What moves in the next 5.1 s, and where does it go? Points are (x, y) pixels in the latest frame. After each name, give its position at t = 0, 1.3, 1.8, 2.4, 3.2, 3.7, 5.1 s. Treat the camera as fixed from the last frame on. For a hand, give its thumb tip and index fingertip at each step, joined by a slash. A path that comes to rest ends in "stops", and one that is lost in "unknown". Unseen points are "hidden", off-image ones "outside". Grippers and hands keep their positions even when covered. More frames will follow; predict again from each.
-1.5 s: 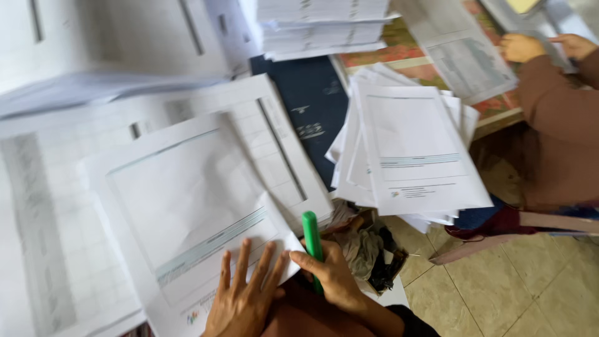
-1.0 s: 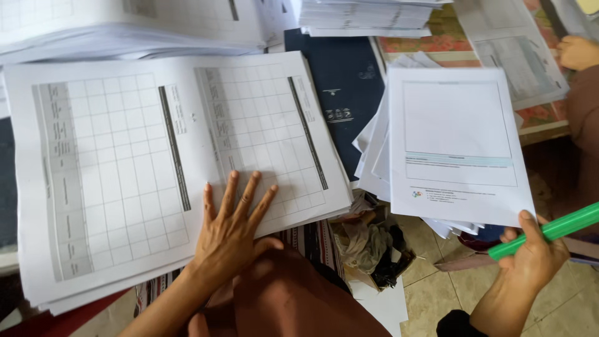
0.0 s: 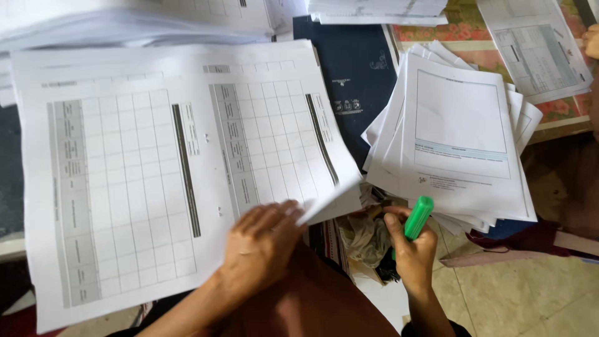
green highlighter: (417, 219) (363, 138) (385, 112) (455, 112) (514, 148) (417, 171) (226, 180)
printed form sheet: (197, 178) (211, 150) (214, 145) (210, 145) (218, 153) (261, 151) (212, 151)
printed form sheet: hidden (337, 173) (358, 159) (366, 147) (389, 132) stops
left hand: (304, 228)/(309, 207) (283, 160)/(282, 163) (320, 248)/(309, 152) (253, 165)/(254, 159) (207, 203)/(201, 146) (254, 201)/(244, 142) (141, 238)/(123, 192)
right hand: (390, 221)/(386, 219) (320, 174)/(329, 172) (348, 145)/(334, 121) (402, 143)/(398, 113) (487, 152)/(494, 162) (392, 183)/(404, 179) (215, 191)/(213, 156)

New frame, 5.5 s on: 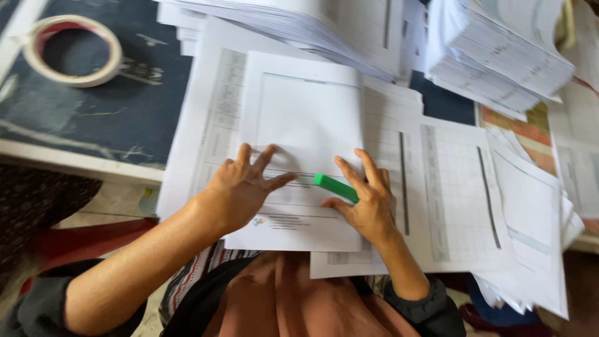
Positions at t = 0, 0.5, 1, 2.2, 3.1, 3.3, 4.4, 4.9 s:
green highlighter: (339, 189) (356, 122) (365, 255) (439, 267) (440, 254) (363, 217) (344, 207) (339, 227)
printed form sheet: (301, 150) (294, 156) (295, 158) (516, 225) stops
printed form sheet: (449, 197) (449, 197) (449, 197) (330, 174) (325, 144) (312, 144) (298, 156) (295, 158)
left hand: (255, 204)/(290, 184) (281, 222)/(307, 172) (303, 222)/(317, 168) (239, 259)/(290, 239) (255, 197)/(265, 166) (243, 203)/(249, 174) (263, 211)/(252, 179) (260, 202)/(315, 159)
right hand: (321, 206)/(339, 164) (366, 136)/(360, 120) (375, 264)/(372, 246) (421, 253)/(418, 261) (407, 242)/(428, 207) (347, 223)/(364, 184) (331, 215)/(345, 183) (347, 244)/(338, 227)

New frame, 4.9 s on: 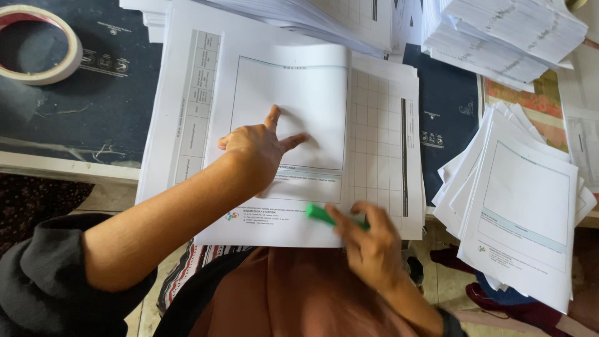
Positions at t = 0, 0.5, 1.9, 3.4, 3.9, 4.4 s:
green highlighter: (329, 216) (346, 76) (507, 292) (315, 144) (301, 144) (299, 144)
printed form sheet: (285, 145) (277, 145) (528, 207) stops
printed form sheet: (187, 103) (187, 103) (357, 182) (259, 126) (253, 133) (254, 132)
left hand: (246, 194)/(303, 146) (251, 198)/(303, 136) (436, 259)/(432, 264) (202, 191)/(202, 158) (193, 201)/(193, 164) (187, 200)/(189, 165)
right hand: (339, 233)/(329, 216) (356, 92)/(351, 70) (514, 296)/(472, 269) (304, 154)/(318, 119) (291, 155)/(305, 121) (289, 155)/(303, 122)

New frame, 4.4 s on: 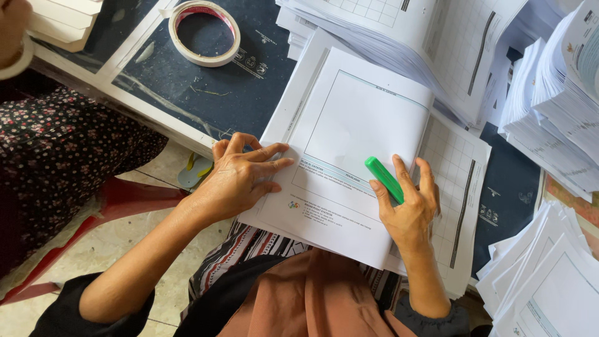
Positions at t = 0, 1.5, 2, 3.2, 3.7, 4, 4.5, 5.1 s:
green highlighter: (386, 180) (408, 148) (441, 307) outside (478, 293) (553, 326) outside (522, 320)
printed form sheet: (351, 157) (342, 157) (344, 159) (576, 314) stops
printed form sheet: (454, 187) (454, 187) (454, 187) (392, 181) (392, 179) (423, 187) (420, 230) (472, 222)
left hand: (279, 196)/(292, 167) (316, 221)/(361, 169) (357, 253)/(398, 243) (401, 276)/(407, 256) (400, 284)/(409, 260) (441, 289)/(441, 280) (400, 310)/(446, 308) (463, 323)/(452, 264)
right hand: (373, 186)/(396, 162) (419, 160)/(417, 145) (437, 320)/(404, 298) (500, 329)/(503, 330) (457, 291)/(467, 296) (519, 309)/(519, 313) outside (506, 302)/(501, 324)

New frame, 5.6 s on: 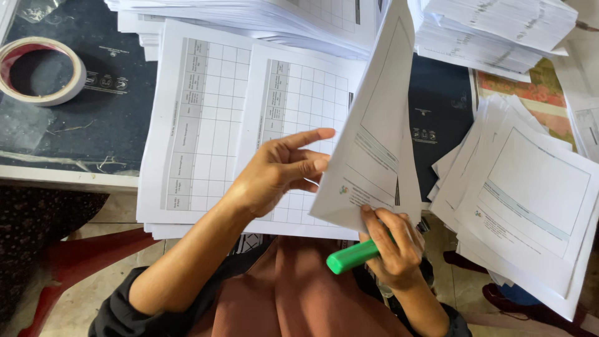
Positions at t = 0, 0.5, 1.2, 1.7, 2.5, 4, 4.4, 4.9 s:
green highlighter: (356, 256) (370, 260) (363, 252) (349, 203) (340, 199) (340, 197) (396, 237) outside
printed form sheet: (342, 140) (350, 140) (360, 141) (314, 136) (306, 146) (303, 144) (305, 145) (534, 198)
printed form sheet: hidden hidden (427, 162) (427, 162) (427, 162) (427, 162) (427, 162) (346, 153)
left hand: (324, 168)/(333, 139) (355, 233)/(357, 151) (335, 220)/(333, 158) (241, 185)/(246, 154) (233, 198)/(241, 164) (264, 214)/(293, 166) (312, 249)/(323, 189) (286, 229)/(316, 206)
right hand: (369, 236)/(367, 212) (377, 229)/(379, 216) (375, 233)/(382, 210) (333, 210)/(357, 171) (324, 206)/(343, 172) (355, 206)/(342, 198) (371, 246)/(365, 257) outside

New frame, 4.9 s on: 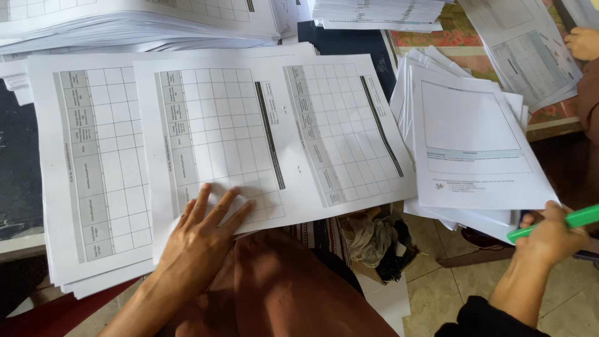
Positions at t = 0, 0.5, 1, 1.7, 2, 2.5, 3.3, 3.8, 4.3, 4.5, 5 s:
green highlighter: (558, 224) (414, 190) (266, 239) (263, 192) (262, 191) (280, 113) (253, 73) (335, 230) (529, 209) (548, 192) (460, 193)
printed form sheet: (276, 145) (280, 148) (221, 125) (223, 149) (221, 151) (227, 149) (222, 155) (217, 159) (442, 150) (453, 145) (453, 145)
left hand: (228, 239)/(251, 208) (254, 254)/(244, 215) (175, 205)/(138, 153) (164, 226)/(155, 188) (160, 224)/(167, 187) (171, 225)/(225, 184) (165, 212)/(227, 181) (245, 232)/(268, 204) (281, 193)/(266, 141) (271, 229)/(265, 178) (226, 177)/(207, 129)
right hand: (553, 208)/(556, 213) (387, 189)/(396, 218) (258, 227)/(259, 195) (251, 198)/(254, 165) (252, 199)/(256, 166) (279, 88)/(271, 75) (270, 81)/(255, 67) (331, 250)/(326, 231) (497, 203)/(511, 205) (519, 197)/(536, 217) (435, 190)/(446, 186)

